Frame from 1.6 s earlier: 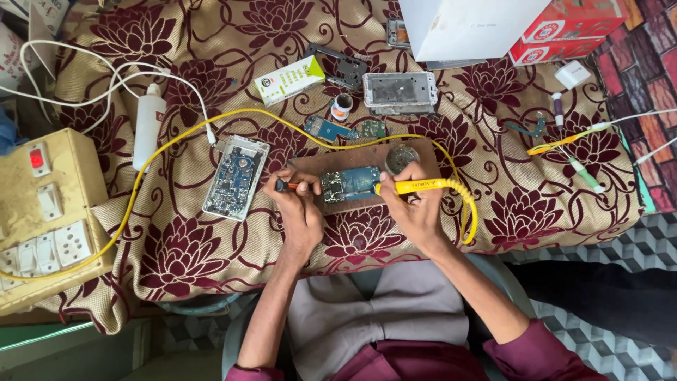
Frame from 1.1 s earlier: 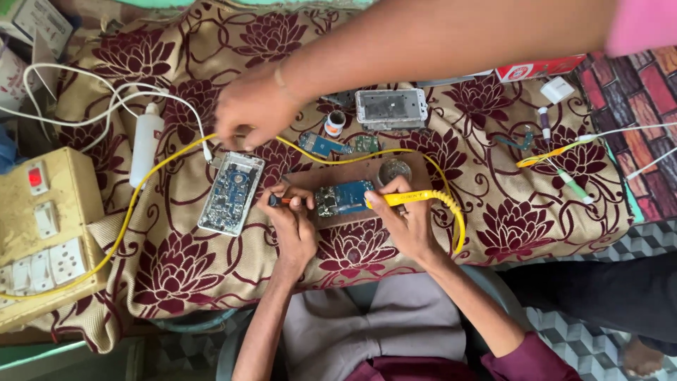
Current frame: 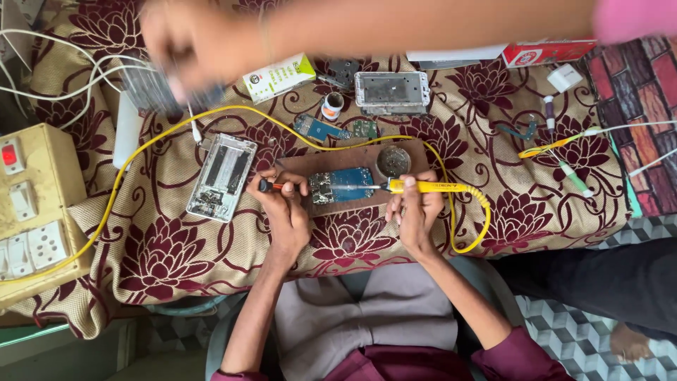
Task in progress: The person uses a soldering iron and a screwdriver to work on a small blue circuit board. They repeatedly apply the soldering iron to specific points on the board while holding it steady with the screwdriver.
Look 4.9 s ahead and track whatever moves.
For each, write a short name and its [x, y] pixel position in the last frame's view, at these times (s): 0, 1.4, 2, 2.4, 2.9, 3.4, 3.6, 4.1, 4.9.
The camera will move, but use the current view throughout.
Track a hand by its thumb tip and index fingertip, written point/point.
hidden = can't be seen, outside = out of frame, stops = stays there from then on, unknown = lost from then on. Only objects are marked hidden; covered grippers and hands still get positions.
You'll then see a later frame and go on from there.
yellow soldering iron: [410, 186] [400, 197] [404, 192] [399, 195] [402, 202] [407, 202] [405, 203] [401, 205] [442, 191]
right hand: [411, 180]/[403, 188] [382, 190]/[389, 202] [388, 187]/[392, 190] [379, 187]/[393, 198] [389, 191]/[395, 203] [403, 192]/[404, 204] [402, 194]/[404, 205] [393, 195]/[396, 207] [445, 181]/[438, 186]

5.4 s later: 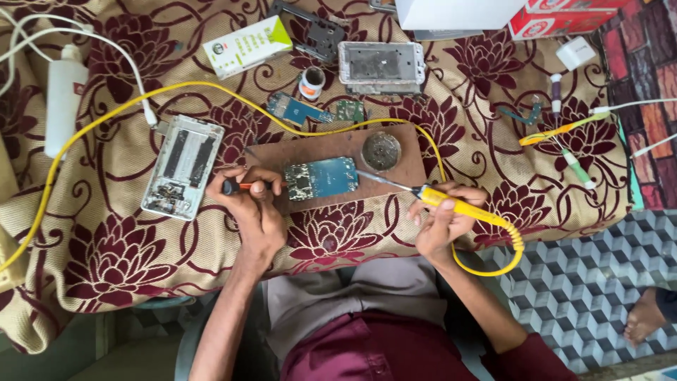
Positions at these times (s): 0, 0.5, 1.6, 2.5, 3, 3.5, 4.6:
yellow soldering iron: [440, 200] [435, 198] [422, 216] [439, 239] [443, 197] [433, 202] [423, 200]
right hand: [447, 202]/[451, 194] [438, 206]/[442, 197] [420, 225]/[430, 215] [438, 245]/[447, 228] [456, 201]/[452, 190] [441, 205]/[438, 197] [422, 206]/[429, 194]

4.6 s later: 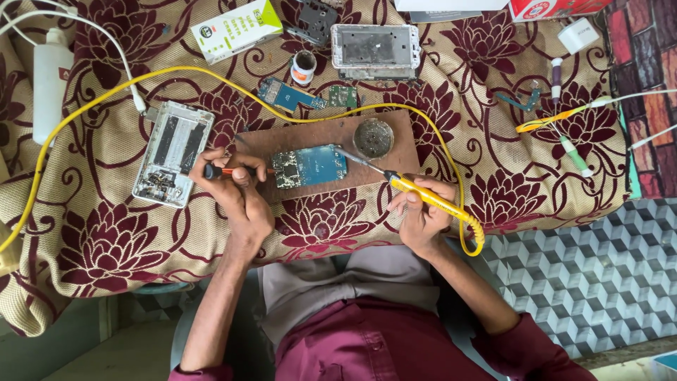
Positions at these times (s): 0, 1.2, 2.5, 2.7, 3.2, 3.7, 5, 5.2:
yellow soldering iron: [413, 188] [405, 187] [403, 189] [403, 190] [404, 189] [410, 191] [481, 161] [470, 159]
orange and black screwdriver: [226, 171] [221, 171] [221, 171] [222, 172] [221, 170] [220, 170] [214, 173] [213, 169]
left hand: [234, 165]/[223, 151] [230, 167]/[218, 149] [229, 167]/[217, 149] [231, 167]/[218, 149] [230, 165]/[217, 147] [231, 167]/[217, 148] [222, 171]/[210, 149] [221, 168]/[211, 145]
right hand: [412, 195]/[419, 183] [403, 195]/[411, 181] [401, 196]/[409, 183] [402, 196]/[411, 184] [402, 197]/[411, 183] [406, 196]/[415, 183] [501, 149]/[479, 156] [503, 157]/[470, 161]

